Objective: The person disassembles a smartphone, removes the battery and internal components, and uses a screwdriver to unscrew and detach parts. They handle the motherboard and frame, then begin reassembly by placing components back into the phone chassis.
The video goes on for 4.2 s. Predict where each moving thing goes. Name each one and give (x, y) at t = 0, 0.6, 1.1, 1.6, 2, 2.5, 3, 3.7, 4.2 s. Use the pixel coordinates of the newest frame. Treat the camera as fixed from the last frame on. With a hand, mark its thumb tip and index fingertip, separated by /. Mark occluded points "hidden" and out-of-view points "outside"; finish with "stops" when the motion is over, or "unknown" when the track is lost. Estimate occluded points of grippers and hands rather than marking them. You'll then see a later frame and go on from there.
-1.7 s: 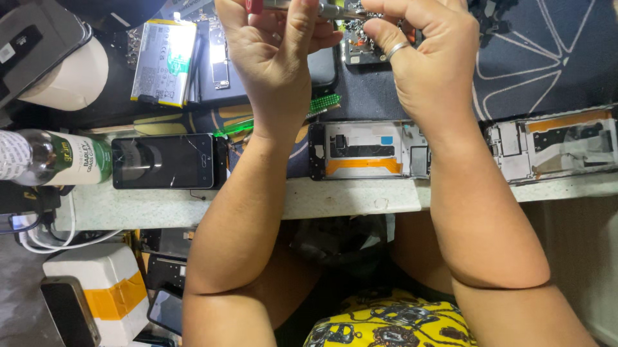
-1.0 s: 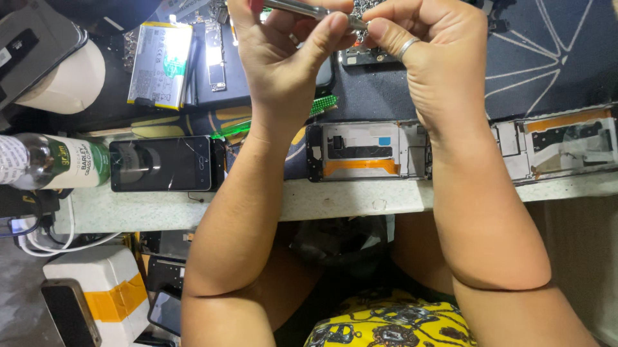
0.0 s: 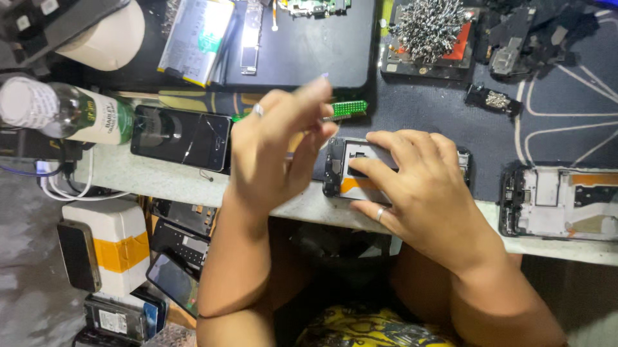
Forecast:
silver precision screwdriver with red cap: (317, 118) (330, 125) (330, 127) (334, 125) (343, 127) (335, 128) (330, 127) (311, 125) (314, 125)
left hand: (330, 118)/(313, 84) (345, 133)/(320, 109) (342, 131)/(317, 106) (345, 129)/(325, 103) (343, 134)/(333, 111) (340, 132)/(324, 114) (346, 134)/(320, 106) (324, 122)/(292, 106) (330, 120)/(298, 103)

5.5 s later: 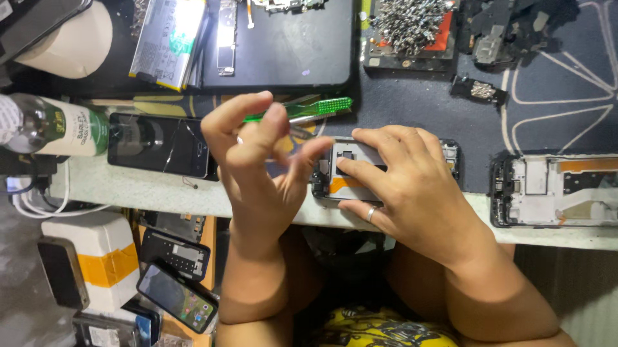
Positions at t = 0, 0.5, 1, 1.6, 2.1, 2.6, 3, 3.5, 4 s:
silver precision screwdriver with red cap: (293, 134) (299, 131) (298, 133) (294, 131) (296, 160) (317, 163) (282, 151) (295, 154) (301, 159)
left hand: (320, 132)/(278, 110) (307, 129)/(276, 111) (311, 133)/(276, 115) (312, 133)/(271, 111) (321, 165)/(257, 142) (337, 167)/(287, 143) (305, 149)/(260, 131) (313, 152)/(275, 133) (308, 156)/(283, 139)
right hand: (346, 208)/(344, 164) (344, 206)/(342, 162) (344, 207)/(339, 163) (338, 206)/(346, 165) (342, 191)/(344, 156) (345, 177)/(353, 158) (342, 205)/(349, 152) (341, 205)/(348, 152) (348, 209)/(347, 155)

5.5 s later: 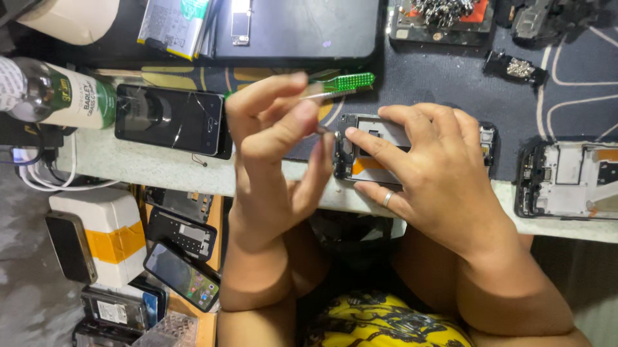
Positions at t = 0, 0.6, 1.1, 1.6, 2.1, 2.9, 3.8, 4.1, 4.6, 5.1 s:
silver precision screwdriver with red cap: (320, 130) (319, 131) (324, 129) (321, 125) (325, 142) (325, 142) (350, 132) (352, 134) (355, 138) (359, 141)
open phone chassis with orange flex cable: (413, 151) (416, 150) (417, 153) (412, 152) (416, 149) (416, 152) (422, 142) stops
left hand: (334, 132)/(302, 114) (335, 133)/(302, 111) (333, 131)/(303, 112) (333, 133)/(301, 102) (344, 152)/(293, 115) (339, 147)/(305, 118) (354, 139)/(335, 113) (358, 144)/(370, 123) (361, 141)/(355, 125) (375, 151)/(356, 126)
right hand: (359, 185)/(351, 133) (351, 189)/(357, 136) (351, 179)/(366, 138) (353, 175)/(363, 143) (365, 161)/(370, 144) (363, 190)/(366, 129) (367, 177)/(374, 110) (362, 175)/(376, 111) stops

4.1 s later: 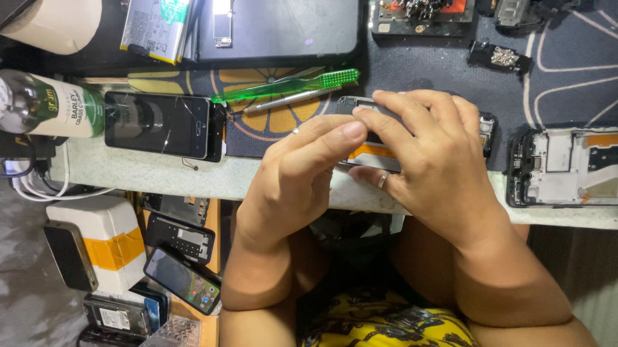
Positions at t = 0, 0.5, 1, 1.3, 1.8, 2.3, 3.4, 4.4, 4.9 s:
silver precision screwdriver with red cap: (334, 135) (337, 138) (341, 142) (339, 135) (337, 132) (334, 130) (318, 136) (315, 131) (318, 130)
left hand: (343, 144)/(348, 123) (346, 140)/(333, 127) (360, 150)/(334, 127) (355, 143)/(329, 120) (348, 132)/(321, 113) (351, 135)/(317, 113) (340, 146)/(282, 112) (325, 135)/(295, 108) (322, 137)/(298, 106)
right hand: (352, 174)/(361, 109) (360, 173)/(366, 110) (357, 174)/(363, 113) (358, 173)/(357, 118) (356, 177)/(357, 118) (354, 177)/(357, 118) (366, 152)/(370, 139) unknown

